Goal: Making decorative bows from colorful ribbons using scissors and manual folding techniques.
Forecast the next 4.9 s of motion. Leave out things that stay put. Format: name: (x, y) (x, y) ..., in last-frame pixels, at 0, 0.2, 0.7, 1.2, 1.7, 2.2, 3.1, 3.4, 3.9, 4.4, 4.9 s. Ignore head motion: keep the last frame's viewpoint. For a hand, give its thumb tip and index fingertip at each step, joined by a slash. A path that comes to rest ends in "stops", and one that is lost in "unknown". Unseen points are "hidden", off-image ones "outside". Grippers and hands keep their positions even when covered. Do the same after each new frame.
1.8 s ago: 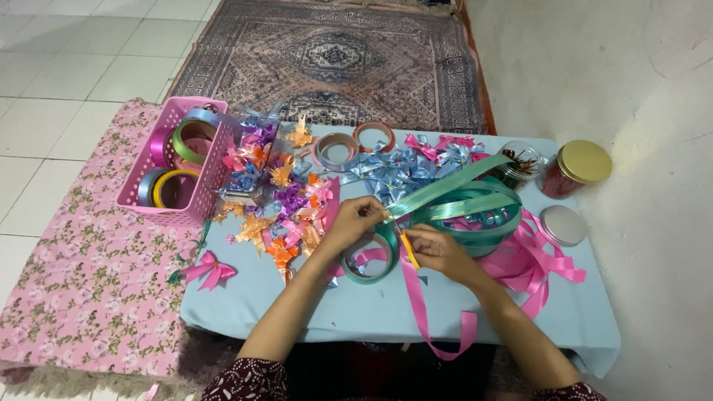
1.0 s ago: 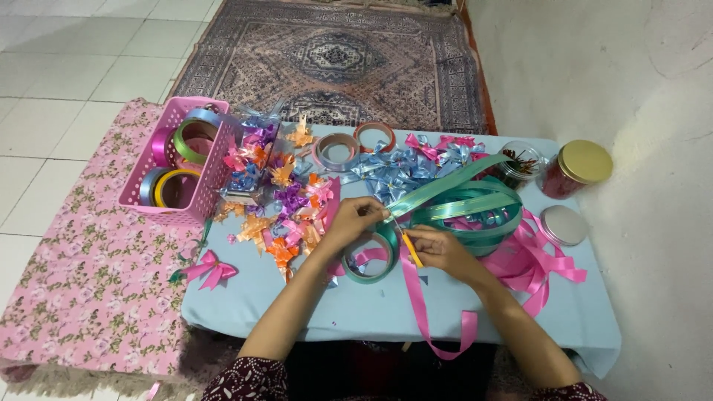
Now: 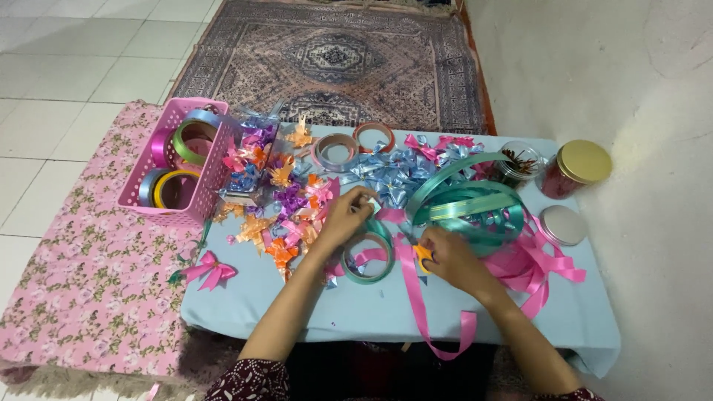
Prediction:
left hand: (372, 210)/(377, 196) (369, 207)/(376, 188) (394, 207)/(402, 194) (417, 198)/(418, 191) (388, 200)/(399, 199) (348, 204)/(370, 204) (370, 202)/(365, 195) (398, 228)/(396, 218) (399, 230)/(401, 227) (405, 234)/(404, 222) (405, 226)/(407, 221)
right hand: (424, 263)/(422, 245) (427, 264)/(419, 250) (436, 187)/(444, 160) (433, 194)/(434, 178) (451, 187)/(457, 163) (452, 189)/(454, 171) (442, 191)/(437, 187) (429, 204)/(420, 199) (416, 213)/(418, 206) (415, 215)/(419, 198) (412, 215)/(414, 201)

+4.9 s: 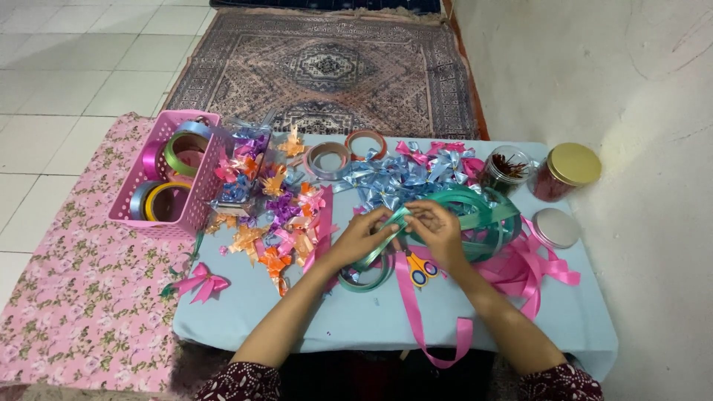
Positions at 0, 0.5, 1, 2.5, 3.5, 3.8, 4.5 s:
left hand: (398, 230)/(399, 224) (400, 231)/(403, 230) (398, 230)/(403, 227) (406, 226)/(400, 241) stops

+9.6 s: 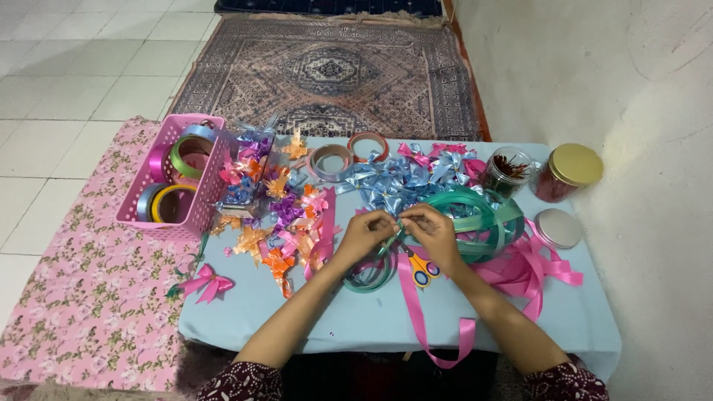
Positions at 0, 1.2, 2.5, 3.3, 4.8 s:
yellow-handled scissors: (420, 268) (420, 268) (417, 258) (403, 240) (402, 241)
left hand: (397, 230)/(396, 226) (396, 230)/(395, 226) (385, 215)/(384, 211) stops
right hand: (404, 222)/(402, 216) (403, 223)/(400, 216) (430, 265)/(412, 237) (404, 254)/(399, 226) (406, 256)/(399, 228)

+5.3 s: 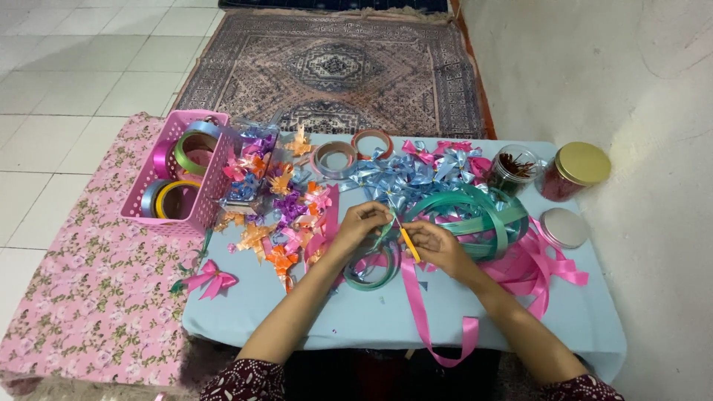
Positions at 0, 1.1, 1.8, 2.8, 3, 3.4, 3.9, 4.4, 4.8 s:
yellow-handled scissors: (407, 238) (408, 238) (405, 239) (408, 253) stops
long loose green ribbon: (470, 222) (469, 221) (469, 222) (478, 221) (478, 220) (479, 220) (477, 226) (453, 226) (451, 223)
short green ribbon strip: hidden hidden (381, 219) (366, 213) (366, 203) (363, 199) (364, 194) (365, 187) (365, 187)
left hand: (390, 219)/(389, 215) (392, 220)/(390, 216) (380, 199)/(380, 197) (370, 194)/(364, 179) (368, 200)/(362, 177) (367, 201)/(367, 191) (386, 219)/(396, 215) (396, 229)/(405, 222) (381, 212)/(387, 187)
right hand: (409, 255)/(403, 227) (410, 254)/(405, 227) (406, 251)/(405, 222) (417, 229)/(414, 226) (419, 215)/(411, 206) (425, 205)/(414, 192) (429, 203)/(440, 214) (470, 170)/(477, 169) (508, 150)/(512, 159)

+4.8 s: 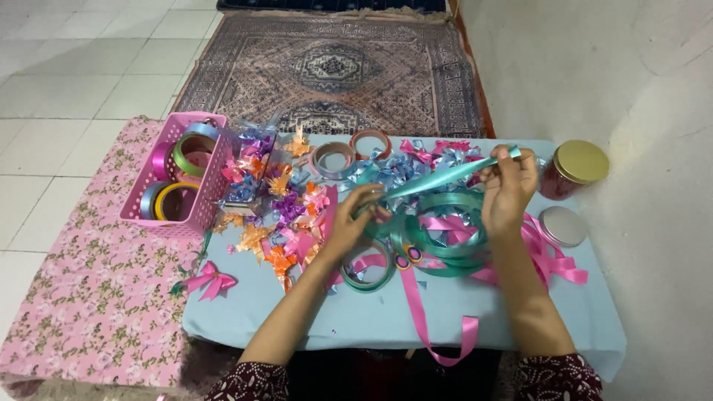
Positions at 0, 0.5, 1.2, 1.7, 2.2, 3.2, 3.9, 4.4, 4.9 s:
long loose green ribbon: (449, 223) (446, 223) (459, 233) stops
left hand: (379, 212)/(384, 187) (345, 184)/(336, 177) (386, 219)/(383, 208) (388, 221)/(391, 216) (391, 219)/(385, 214) (388, 216)/(386, 209) (389, 216)/(385, 209) (389, 217)/(386, 209) (383, 209)/(379, 203)
right hand: (505, 150)/(510, 158) (484, 159)/(500, 146) (395, 217)/(400, 202) (399, 212)/(402, 204) (396, 212)/(392, 201) (397, 212)/(394, 204) (397, 213)/(394, 205) (397, 213)/(394, 205) (409, 209)/(398, 198)

